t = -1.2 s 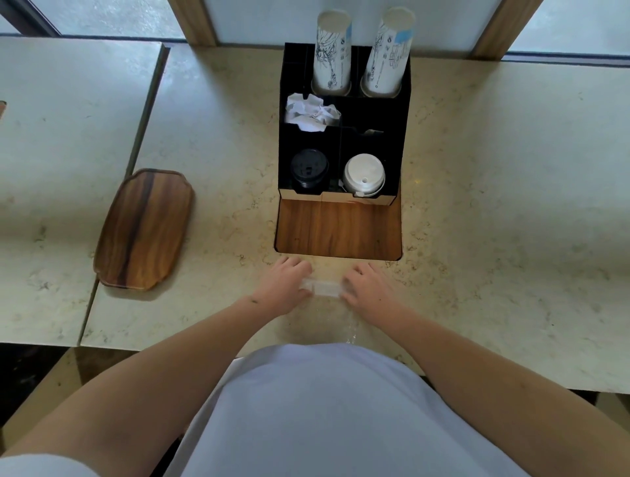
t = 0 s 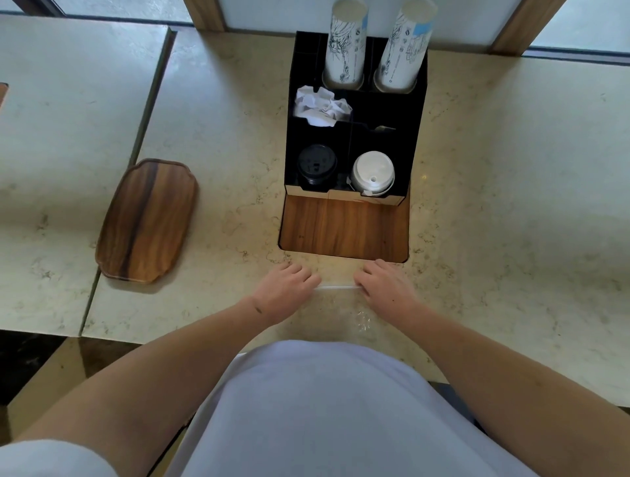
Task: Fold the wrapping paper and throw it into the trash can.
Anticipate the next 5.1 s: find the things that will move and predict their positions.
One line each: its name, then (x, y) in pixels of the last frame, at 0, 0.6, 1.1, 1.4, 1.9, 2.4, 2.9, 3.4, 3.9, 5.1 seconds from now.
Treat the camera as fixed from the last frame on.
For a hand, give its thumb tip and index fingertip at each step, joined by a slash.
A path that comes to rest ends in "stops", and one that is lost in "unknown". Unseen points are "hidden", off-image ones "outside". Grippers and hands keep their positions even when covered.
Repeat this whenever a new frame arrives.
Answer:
clear plastic wrapping paper: (339, 294) (336, 296) (337, 297) (334, 297) (337, 301) (336, 305) (334, 307) (336, 307) (338, 303) (332, 309)
left hand: (297, 294)/(307, 289) (310, 294)/(305, 295) (315, 292)/(311, 279) (315, 290)/(315, 280) (308, 296)/(314, 294) (309, 306)/(307, 307) (309, 301)/(312, 292) (321, 306)/(318, 296) (305, 301)/(310, 301) (308, 308)/(308, 299)
right hand: (369, 287)/(366, 290) (365, 293)/(360, 293) (361, 291)/(358, 281) (351, 290)/(347, 277) (359, 294)/(360, 298) (368, 310)/(366, 309) (355, 304)/(358, 296) (360, 301)/(354, 296) (360, 301)/(362, 302) (354, 313)/(361, 304)

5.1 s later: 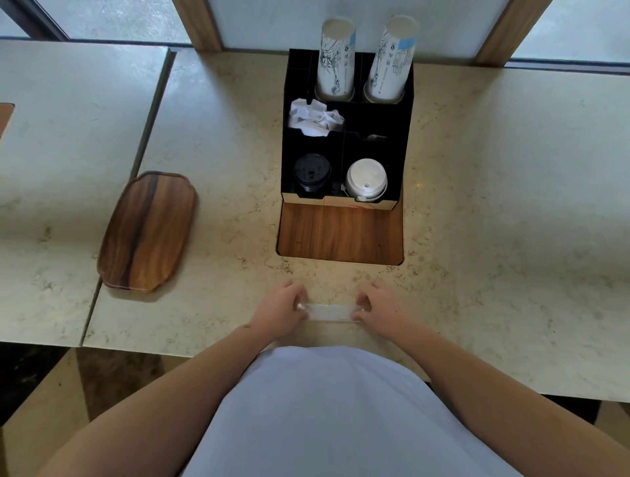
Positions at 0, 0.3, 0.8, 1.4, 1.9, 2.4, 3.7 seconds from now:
clear plastic wrapping paper: (330, 313) (333, 306) (355, 320) (455, 423) outside outside (553, 430)
left hand: (306, 312)/(306, 303) (306, 301)/(300, 302) (339, 310)/(338, 312) (439, 387)/(438, 391) outside outside outside
right hand: (352, 316)/(358, 306) (359, 304)/(364, 305) (378, 324)/(377, 321) (445, 407)/(446, 374) outside outside (562, 447)/(547, 444)

